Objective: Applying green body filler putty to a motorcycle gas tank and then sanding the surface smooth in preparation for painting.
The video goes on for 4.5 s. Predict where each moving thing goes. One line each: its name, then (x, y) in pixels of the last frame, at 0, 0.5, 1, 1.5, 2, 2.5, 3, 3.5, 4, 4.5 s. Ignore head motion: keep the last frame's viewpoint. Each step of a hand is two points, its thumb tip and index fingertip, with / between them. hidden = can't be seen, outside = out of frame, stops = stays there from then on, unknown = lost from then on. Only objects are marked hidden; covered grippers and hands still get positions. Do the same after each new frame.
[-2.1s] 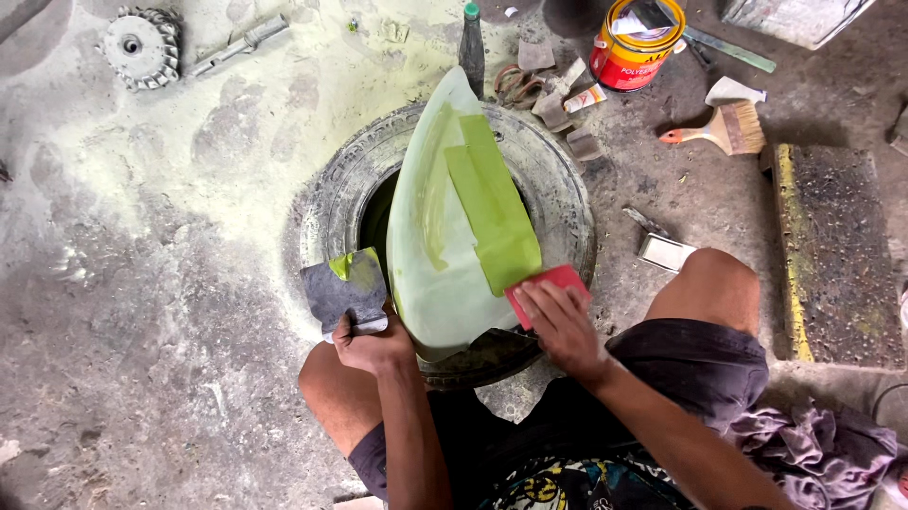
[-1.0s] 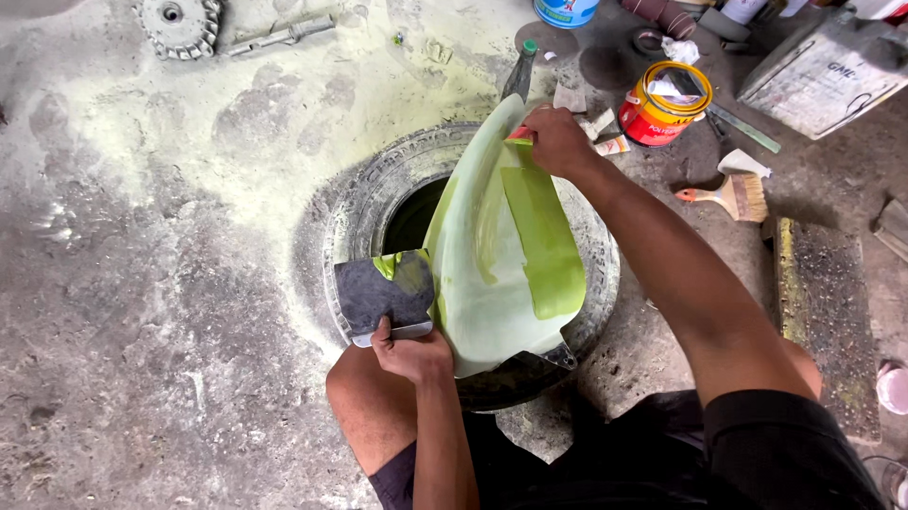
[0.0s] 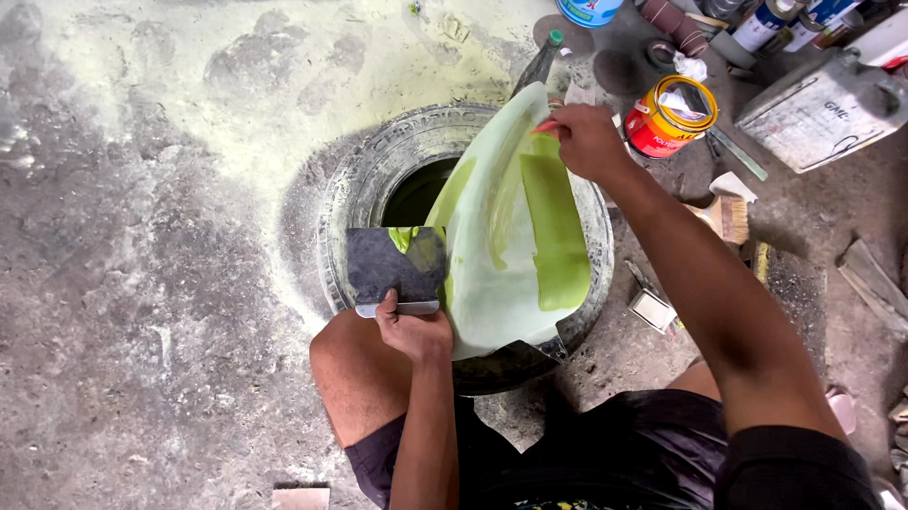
red plastic spreader: (546, 126) (528, 194) (539, 263) (541, 283) (566, 326) (616, 347) (638, 348) (658, 323) (596, 247) (556, 185)
wide metal putty scraper: (396, 269) (399, 267) (397, 271) (384, 280) (400, 285) (492, 352) (530, 356) (504, 381) (460, 394) (428, 413)
left hand: (387, 296)/(388, 290) (389, 292)/(390, 290) (392, 294)/(390, 293) (376, 314)/(378, 304) (384, 313)/(386, 289) (483, 378)/(453, 314) (527, 379)/(497, 324) (486, 403)/(483, 390) (464, 415)/(435, 376) (420, 437)/(412, 423)
right hand: (554, 130)/(541, 134) (556, 200)/(531, 197) (563, 271)/(535, 258) (562, 295)/(540, 280) (554, 350)/(538, 317) (643, 374)/(632, 360) (643, 359)/(645, 339) (677, 337)/(656, 318) (605, 244)/(592, 234) (560, 187)/(554, 175)

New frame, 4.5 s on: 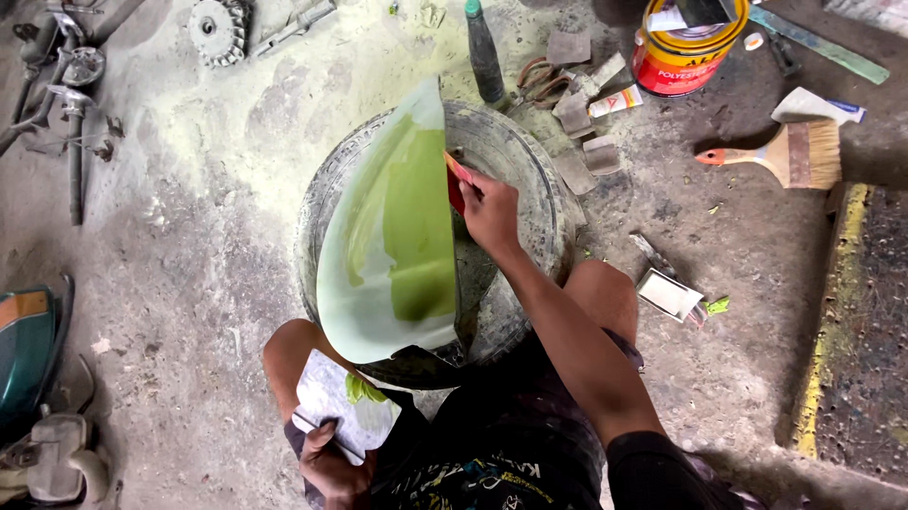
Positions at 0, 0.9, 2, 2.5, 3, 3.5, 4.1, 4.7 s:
red plastic spreader: (458, 180) (465, 325) (532, 262) (314, 334) (302, 378) (313, 366) (379, 178) (429, 132)
wide metal putty scraper: (345, 405) (357, 383) (283, 322) (302, 325) (328, 349) (307, 301) (359, 305) (373, 297)
left hand: (329, 426)/(329, 414) (343, 404)/(336, 367) (255, 339)/(282, 310) (278, 341)/(304, 312) (307, 363)/(324, 324) (283, 320)/(298, 283) (336, 323)/(335, 327) (353, 320)/(350, 318)
right hand: (460, 182)/(457, 169) (467, 343)/(459, 321) (537, 258)/(522, 250) (336, 341)/(312, 325) (301, 415)/(285, 376) (344, 368)/(305, 358) (395, 164)/(367, 178) (459, 139)/(419, 140)

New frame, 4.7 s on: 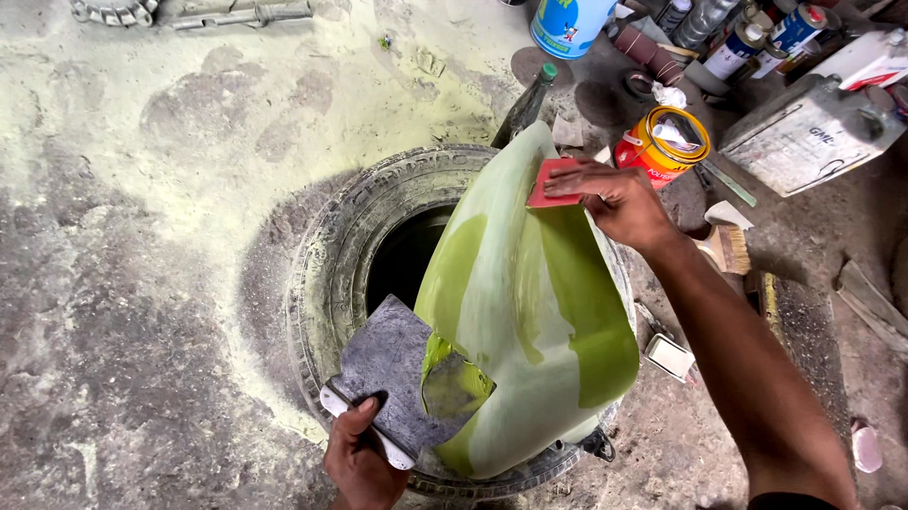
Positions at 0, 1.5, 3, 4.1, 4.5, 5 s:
red plastic spreader: (556, 183) (554, 200) (544, 179) (563, 207) (564, 209) (544, 217)
wide metal putty scraper: (407, 380) (247, 426) (137, 481) (152, 469) (136, 491) outside
left hand: (373, 416)/(375, 413) (200, 472)/(191, 444) outside/(64, 501) outside/(82, 504) outside outside
right hand: (585, 197)/(552, 190) (587, 195)/(542, 205) (569, 193)/(526, 197) (591, 202)/(548, 225) (598, 231)/(541, 239) (584, 247)/(523, 249)

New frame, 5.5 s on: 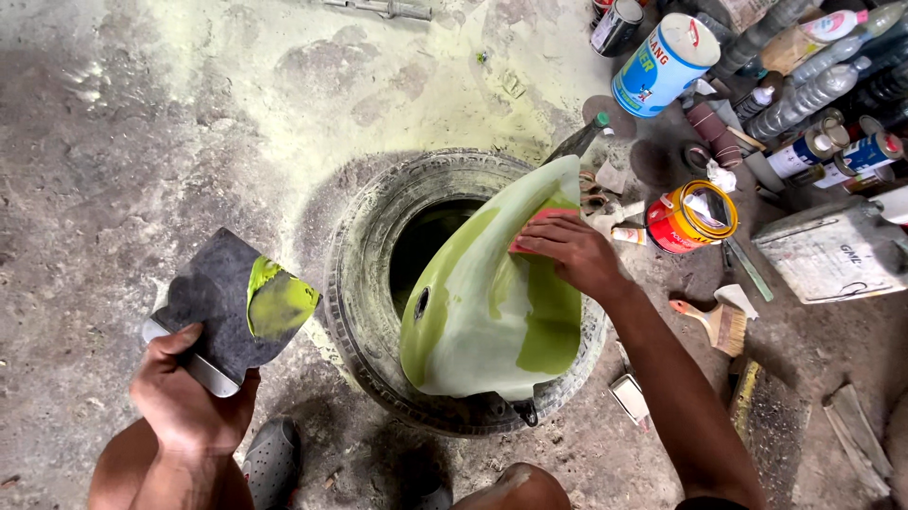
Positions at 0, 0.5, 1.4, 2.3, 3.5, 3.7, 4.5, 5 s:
red plastic spreader: (543, 229) (556, 244) (588, 263) (556, 252) (533, 251) (543, 263) (528, 253) (565, 280)
wide metal putty scraper: (231, 309) (225, 309) (254, 311) (263, 314) (248, 317) (241, 318) stops
left hand: (195, 330)/(198, 310) (190, 331)/(188, 312) (216, 334)/(211, 323) (223, 341)/(222, 333) (206, 345)/(208, 337) (203, 340)/(205, 317) (205, 346)/(202, 325) (203, 345)/(200, 323)
right hand: (570, 260)/(521, 243) (579, 274)/(531, 257) (607, 277)/(560, 277) (570, 268)/(535, 265) (553, 269)/(515, 261) (566, 291)/(524, 276) (559, 278)/(509, 267) (578, 298)/(544, 294)

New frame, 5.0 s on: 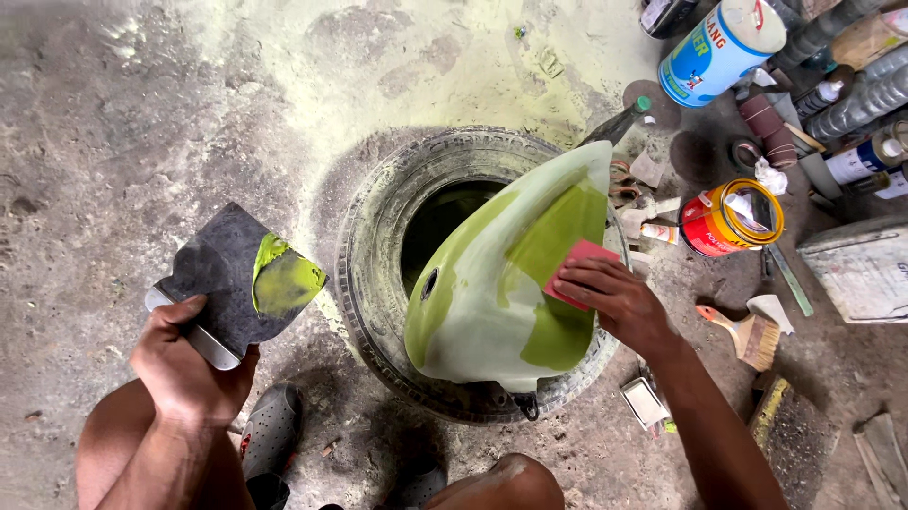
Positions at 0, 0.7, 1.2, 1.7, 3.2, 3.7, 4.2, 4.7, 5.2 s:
red plastic spreader: (580, 272) (557, 253) (611, 293) (581, 391) (452, 385) (432, 387) (436, 404) (488, 424) outside
wide metal putty scraper: (238, 283) (282, 279) (321, 275) (384, 320) (379, 324) (379, 324) (371, 337) (339, 350) (357, 358)
left hand: (201, 304)/(201, 282) (241, 296)/(248, 291) (285, 284)/(295, 269) (353, 324)/(383, 311) (347, 344)/(347, 291) (354, 348)/(355, 320) (355, 374)/(342, 363) (301, 353)/(328, 319) (315, 352)/(333, 358)
right hand: (594, 293)/(557, 284) (568, 271)/(533, 270) (646, 303)/(599, 289) (597, 425)/(608, 419) (447, 407)/(424, 373) (436, 410)/(406, 381) (443, 415)/(444, 406) (494, 434)/(497, 409) outside

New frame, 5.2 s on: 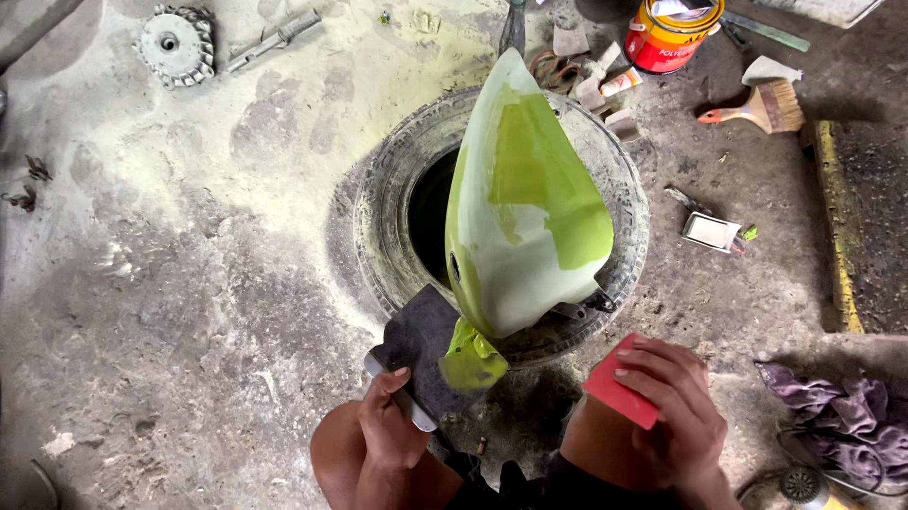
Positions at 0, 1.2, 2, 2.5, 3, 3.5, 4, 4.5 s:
red plastic spreader: (624, 381) (577, 304) (529, 208) (524, 199) (532, 220) (544, 240) (554, 253) (581, 300)
wide metal putty scraper: (436, 356) (314, 148) (428, 134) (434, 128) (387, 118) (369, 135) (337, 131) (310, 112)
left hand: (402, 372)/(418, 368) (275, 181)/(270, 147) (392, 130)/(423, 128) (398, 127)/(435, 127) (353, 120)/(387, 116) (338, 129)/(377, 129) (307, 136)/(331, 129) (272, 127)/(316, 114)
right hand: (632, 397)/(619, 375) (582, 311)/(567, 302) (538, 210)/(527, 203) (545, 197)/(522, 194) (568, 231)/(524, 210) (578, 244)/(535, 229) (591, 270)/(546, 247) (570, 304)/(560, 299)

